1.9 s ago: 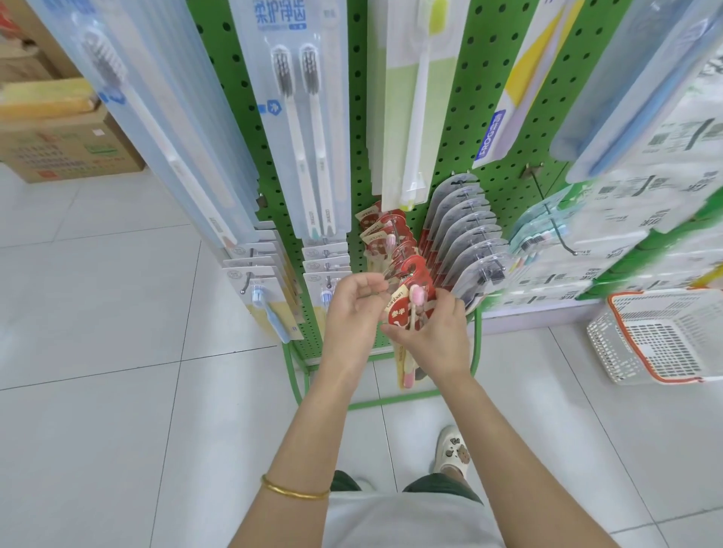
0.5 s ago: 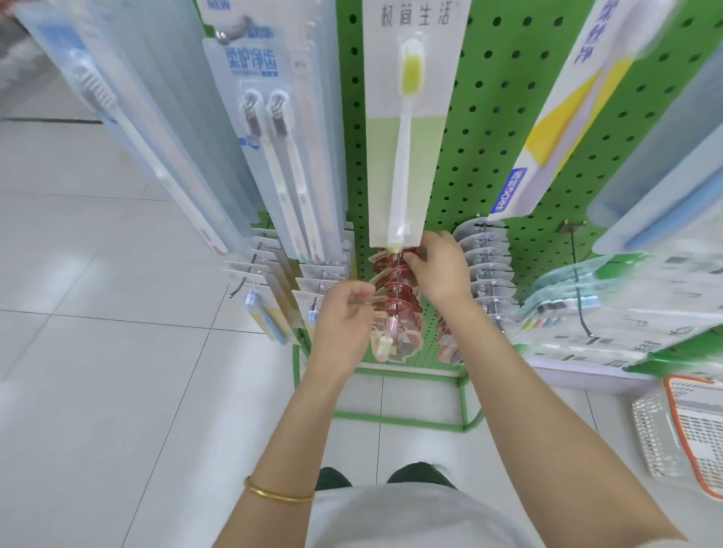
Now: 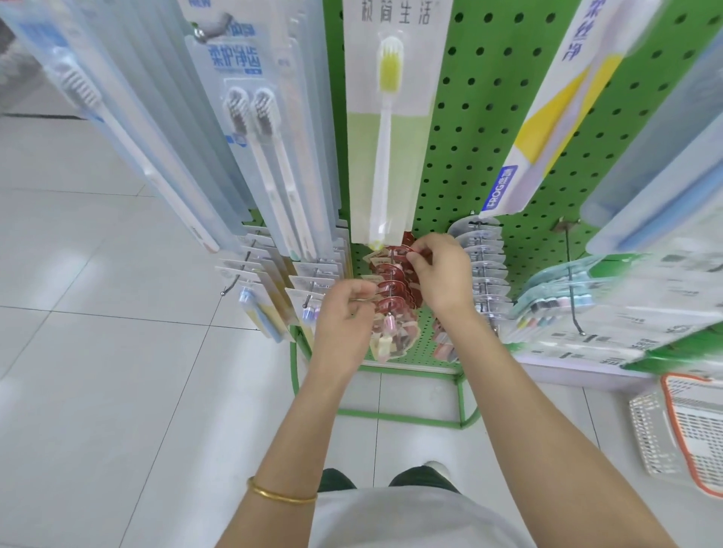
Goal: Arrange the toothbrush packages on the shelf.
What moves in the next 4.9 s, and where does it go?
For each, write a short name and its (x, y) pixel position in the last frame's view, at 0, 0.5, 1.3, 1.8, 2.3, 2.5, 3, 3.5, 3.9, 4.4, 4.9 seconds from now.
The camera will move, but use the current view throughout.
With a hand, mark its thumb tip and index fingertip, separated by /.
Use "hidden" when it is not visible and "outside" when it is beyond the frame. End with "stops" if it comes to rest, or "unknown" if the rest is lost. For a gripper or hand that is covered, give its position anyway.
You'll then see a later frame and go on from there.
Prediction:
red and yellow toothbrush package: (401, 263) (424, 310) (411, 404) (390, 412) (423, 395) (442, 390) (470, 366) (445, 363) (404, 390) (380, 394) (366, 389)
left hand: (366, 305)/(378, 286) (370, 319)/(384, 302) (426, 400)/(412, 359) (384, 356)/(386, 364) (417, 417)/(417, 381) (417, 458)/(419, 367) (400, 455)/(418, 372) (400, 433)/(422, 429) (388, 370)/(389, 370) (358, 335)/(360, 335) (335, 356)/(355, 354)
right hand: (413, 249)/(412, 248) (437, 279)/(435, 287) (456, 362)/(449, 371) (401, 376)/(402, 402) (453, 375)/(438, 384) (478, 375)/(467, 391) (501, 367)/(472, 365) (455, 379)/(456, 362) (415, 401)/(413, 394) (375, 421)/(391, 411) (326, 431)/(346, 348)

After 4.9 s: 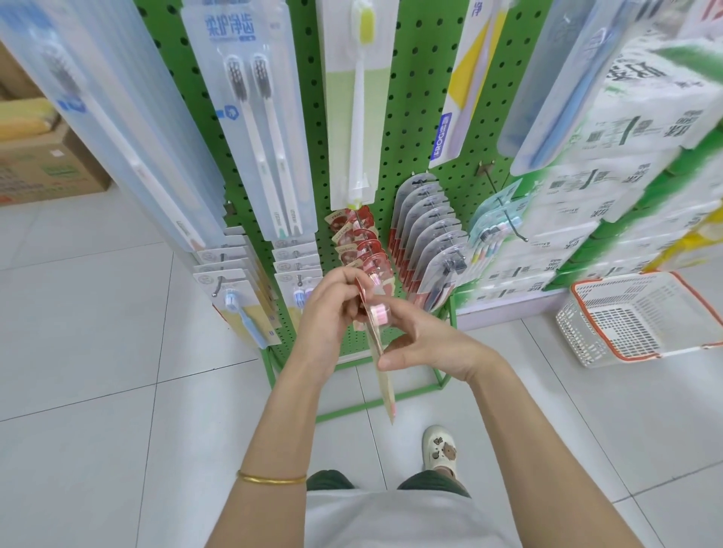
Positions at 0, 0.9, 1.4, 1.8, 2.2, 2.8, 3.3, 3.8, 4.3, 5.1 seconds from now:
red and yellow toothbrush package: (377, 339) (382, 314) (372, 300) (379, 294) stops
red and yellow toothbrush package: hidden hidden hidden hidden hidden (365, 219) (400, 244) (432, 276) (385, 339) (395, 335)
left hand: (357, 298)/(373, 292) (350, 279)/(353, 259) (373, 285)/(367, 258) (364, 277)/(363, 250) (352, 272)/(360, 246) (356, 271)/(362, 245) (354, 274)/(364, 242) (370, 293)/(378, 278) (372, 295)/(357, 279) (390, 292)/(359, 266)
right hand: (369, 366)/(357, 298) (352, 309)/(396, 282) (361, 291)/(390, 284) (383, 300)/(396, 275) (380, 211)/(375, 200) (374, 204)/(375, 209) (406, 211)/(408, 222) (455, 238)/(452, 247) (400, 271)/(401, 281) (407, 285)/(404, 300)

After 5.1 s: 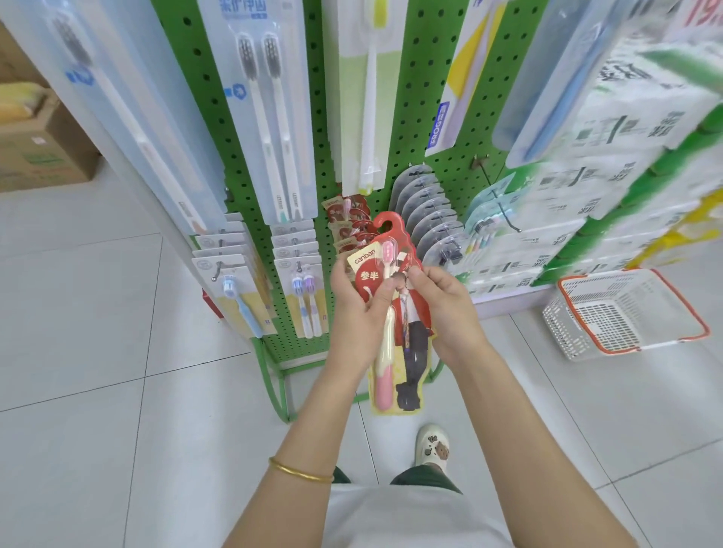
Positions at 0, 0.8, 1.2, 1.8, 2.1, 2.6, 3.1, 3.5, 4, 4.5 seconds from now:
red and yellow toothbrush package: (395, 320) (435, 266) (423, 275) (404, 298) (392, 317) (389, 316) (391, 321) (412, 310) (387, 311) (375, 287)
left hand: (391, 278)/(360, 253) (415, 339)/(399, 272) (403, 323)/(415, 292) (387, 282)/(384, 286) (374, 264)/(368, 263) (356, 253)/(363, 253) (351, 262)/(364, 261) (361, 271)/(360, 259) (348, 278)/(351, 263) (355, 277)/(363, 260)
right hand: (408, 272)/(405, 285) (459, 236)/(447, 242) (437, 256)/(447, 264) (419, 275)/(416, 269) (404, 292)/(402, 288) (414, 269)/(392, 281) (408, 286)/(360, 289) (406, 282)/(391, 278) (358, 311)/(400, 281) (350, 298)/(396, 275)

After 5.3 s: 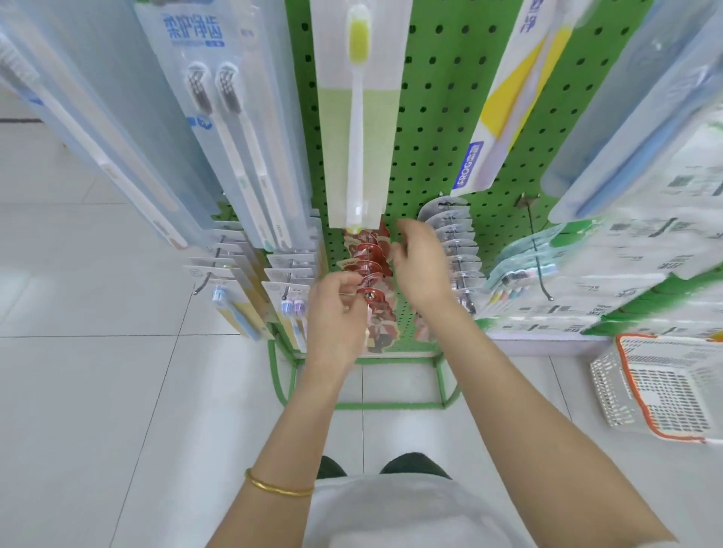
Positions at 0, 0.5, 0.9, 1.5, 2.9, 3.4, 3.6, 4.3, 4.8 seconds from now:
red and yellow toothbrush package: hidden (369, 239) (376, 234) (433, 260) (350, 369) (372, 351) (397, 339) (424, 313) (411, 308)
left hand: (354, 295)/(361, 274) (376, 300)/(362, 278) (376, 303)/(360, 272) (371, 316)/(359, 275) (354, 355)/(354, 338) (371, 378)/(373, 338) (375, 400)/(383, 355) (405, 393)/(384, 316) (387, 409)/(412, 317)
right hand: (402, 238)/(397, 220) (383, 212)/(383, 220) (391, 215)/(393, 226) (463, 237)/(457, 246) (398, 295)/(384, 316) (403, 310)/(378, 330) (436, 303)/(405, 328) (461, 293)/(442, 324) (439, 289)/(411, 308)

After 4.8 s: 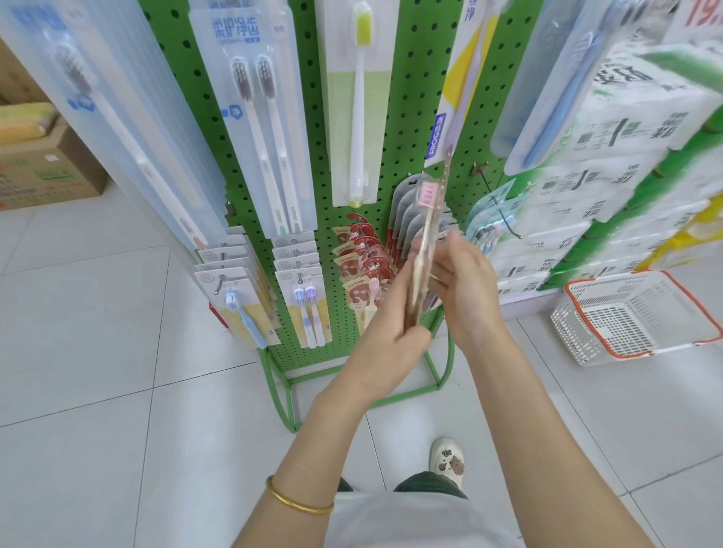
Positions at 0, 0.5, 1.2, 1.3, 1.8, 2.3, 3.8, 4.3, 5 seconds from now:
red and yellow toothbrush package: (426, 249) (403, 269) (411, 276) (411, 276) (418, 298) (386, 324) (387, 303) (380, 298) (375, 294)
left hand: (429, 331)/(428, 256) (406, 298)/(407, 285) (401, 296)/(396, 286) (392, 294)/(398, 287) (401, 318)/(407, 320) (356, 293)/(363, 280) (355, 255)/(376, 256) (358, 264)/(376, 258) (368, 291)/(358, 268)
right hand: (444, 229)/(424, 250) (423, 247)/(428, 229) (440, 228)/(435, 238) (441, 223)/(425, 243) (419, 267)/(404, 262) (359, 333)/(392, 290) (358, 316)/(394, 273) (352, 302)/(388, 272) (361, 305)/(396, 272)

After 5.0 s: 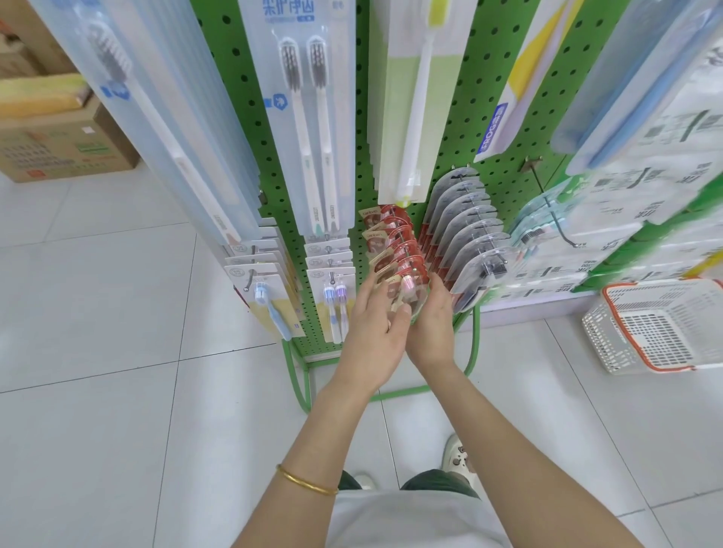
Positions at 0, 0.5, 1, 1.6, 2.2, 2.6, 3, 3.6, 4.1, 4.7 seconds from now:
white and yellow twin toothbrush pack: (334, 305) (334, 305) (337, 305) (343, 320) (344, 372) (381, 384) (382, 371) (402, 340) (420, 327) (395, 317)
left hand: (406, 299)/(394, 272) (378, 320)/(369, 295) (345, 353)/(342, 327) (314, 338)/(318, 315) (334, 356)/(333, 344) (379, 358)/(383, 356) (377, 341)/(377, 335) (425, 447)/(395, 368) (434, 454)/(398, 352) (397, 426)/(394, 353)
right hand: (393, 309)/(432, 275) (411, 296)/(412, 273) (357, 273)/(349, 251) (359, 268)/(351, 268) (368, 297)/(361, 305) (414, 333)/(406, 340) (405, 377)/(415, 402) (427, 352)/(424, 372) (440, 348)/(435, 372) (419, 342)/(418, 344)

